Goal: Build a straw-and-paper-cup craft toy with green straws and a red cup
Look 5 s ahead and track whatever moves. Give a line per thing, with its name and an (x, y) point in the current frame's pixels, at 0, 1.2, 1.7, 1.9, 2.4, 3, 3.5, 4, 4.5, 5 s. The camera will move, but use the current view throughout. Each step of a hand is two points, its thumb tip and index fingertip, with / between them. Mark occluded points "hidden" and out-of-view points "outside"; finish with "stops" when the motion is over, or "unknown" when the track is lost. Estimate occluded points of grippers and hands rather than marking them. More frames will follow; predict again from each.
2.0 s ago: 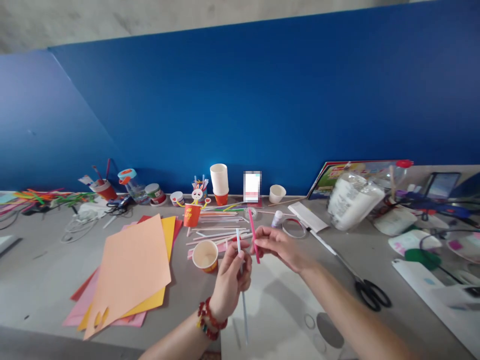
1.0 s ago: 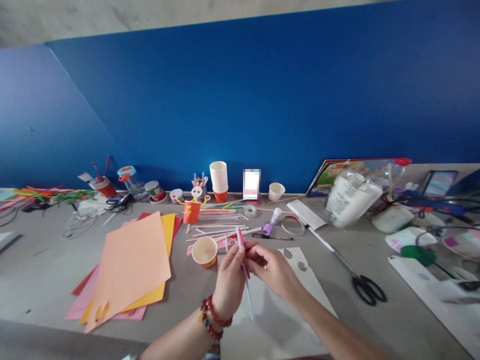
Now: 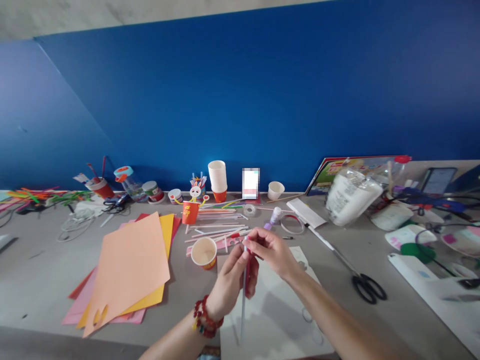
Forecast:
light blue straw: (244, 288) (237, 286) (239, 285) (244, 288) (241, 281) (252, 266) (255, 249) (258, 256) (255, 263) (250, 280)
pink straw: (247, 268) (239, 256) (237, 254) (240, 256) (232, 252) (242, 243) (245, 231) (252, 238) (251, 245) (266, 242)
orange straw: (227, 210) (227, 210) (225, 206) (242, 215) (249, 222) (256, 231) (259, 243) (272, 245) (261, 254) (276, 247)
white paper-wrapped straw: hidden hidden hidden (226, 210) (234, 210) (232, 218) (244, 213) (232, 217) stops
left hand: (249, 251)/(254, 259) (240, 247)/(244, 259) (240, 245)/(243, 255) (242, 244)/(245, 253) (236, 240)/(240, 245) (240, 230)/(243, 236) (240, 216)/(243, 217) (252, 225)/(255, 225) (253, 233)/(255, 235) (255, 245)/(254, 237)
right hand: (245, 240)/(250, 246) (223, 209)/(223, 204) (244, 209)/(243, 212) (258, 219)/(258, 222) (257, 227)/(256, 225) (261, 234)/(259, 230) (261, 244)/(262, 243) (279, 256)/(275, 250) (256, 256)/(255, 258) (265, 250)/(268, 257)

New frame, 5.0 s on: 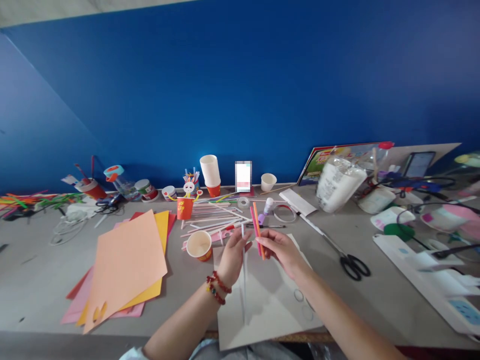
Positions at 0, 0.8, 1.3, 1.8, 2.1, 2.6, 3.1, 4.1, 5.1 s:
light blue straw: (245, 268) (249, 281) stops
pink straw: (257, 231) (248, 238) (248, 241) (247, 245) (247, 245) (240, 244) (239, 243) (242, 243) (256, 251)
orange straw: (259, 230) (251, 233) (250, 236) (249, 239) (249, 239) (245, 237) (242, 239) (244, 243) (257, 258)
left hand: (248, 235)/(247, 227) (248, 230)/(248, 240) (248, 230)/(252, 233) (249, 223)/(256, 228) (248, 221)/(256, 227) (243, 219)/(246, 224) (236, 216)/(240, 221) (247, 225)/(253, 228) (260, 241)/(268, 259)
right hand: (256, 238)/(260, 244) (250, 242)/(251, 247) (249, 245)/(252, 250) (248, 249)/(252, 253) (246, 247)/(251, 252) (245, 248)/(254, 259) (245, 251)/(253, 261) (256, 231)/(258, 227) (259, 226)/(263, 237)

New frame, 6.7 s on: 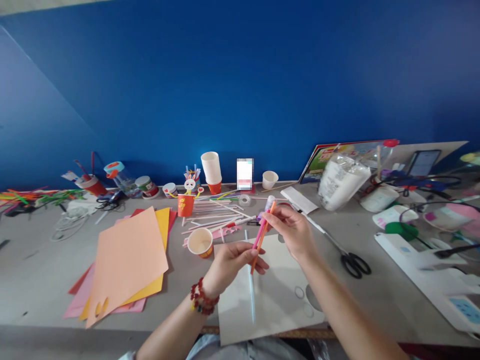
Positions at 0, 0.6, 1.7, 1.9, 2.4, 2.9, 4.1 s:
pink straw: (258, 238) (257, 237) (253, 243) (253, 243) (253, 243) (252, 243) (241, 248)
orange straw: (262, 239) (260, 237) (258, 238) (259, 237) (258, 238) (257, 240) (245, 248)
left hand: (257, 247)/(264, 252) (255, 248)/(262, 260) (252, 253)/(263, 261) (252, 253)/(262, 261) (253, 252)/(262, 262) (253, 255)/(258, 265) (247, 234)/(249, 244)
right hand: (264, 213)/(264, 218) (264, 211)/(263, 213) (256, 224)/(256, 228) (256, 224)/(256, 227) (256, 224)/(257, 227) (254, 225)/(255, 225) (244, 229)/(247, 230)

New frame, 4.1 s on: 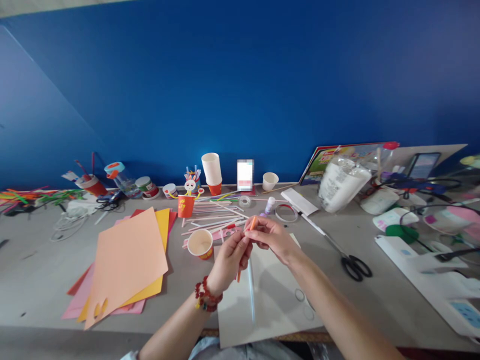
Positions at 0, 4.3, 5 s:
pink straw: (242, 250) hidden (233, 255)
orange straw: (246, 250) hidden (236, 255)
black-handled scissors: (349, 261) (281, 250) (312, 256)
right hand: (246, 231)/(248, 231) (274, 254)/(291, 259) (316, 264)/(328, 265)

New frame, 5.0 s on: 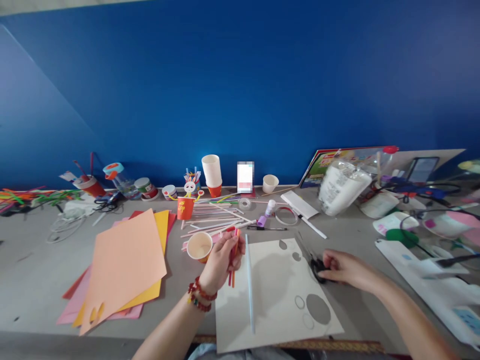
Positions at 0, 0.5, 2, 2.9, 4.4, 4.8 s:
pink straw: (233, 259) (237, 257) (239, 256) (238, 255) (243, 260) (245, 260)
orange straw: (235, 259) (240, 257) (244, 252) (243, 254) (248, 259) (249, 258)
right hand: (316, 268)/(329, 269) (250, 262)/(251, 263) (246, 264)/(250, 270) (243, 258)/(248, 266) (235, 216)/(227, 214) (244, 226)/(241, 229)

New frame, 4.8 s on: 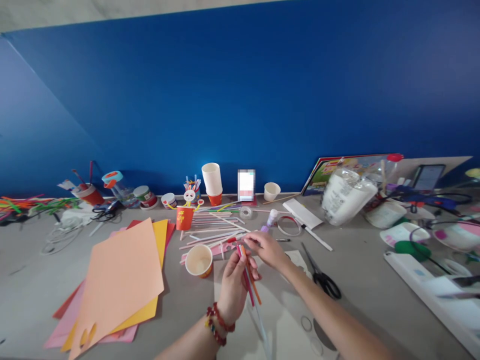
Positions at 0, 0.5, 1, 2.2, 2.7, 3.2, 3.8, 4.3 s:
right hand: (246, 239)/(243, 242) (247, 246)/(244, 251) (247, 248)/(246, 251) (242, 248)/(239, 250) stops

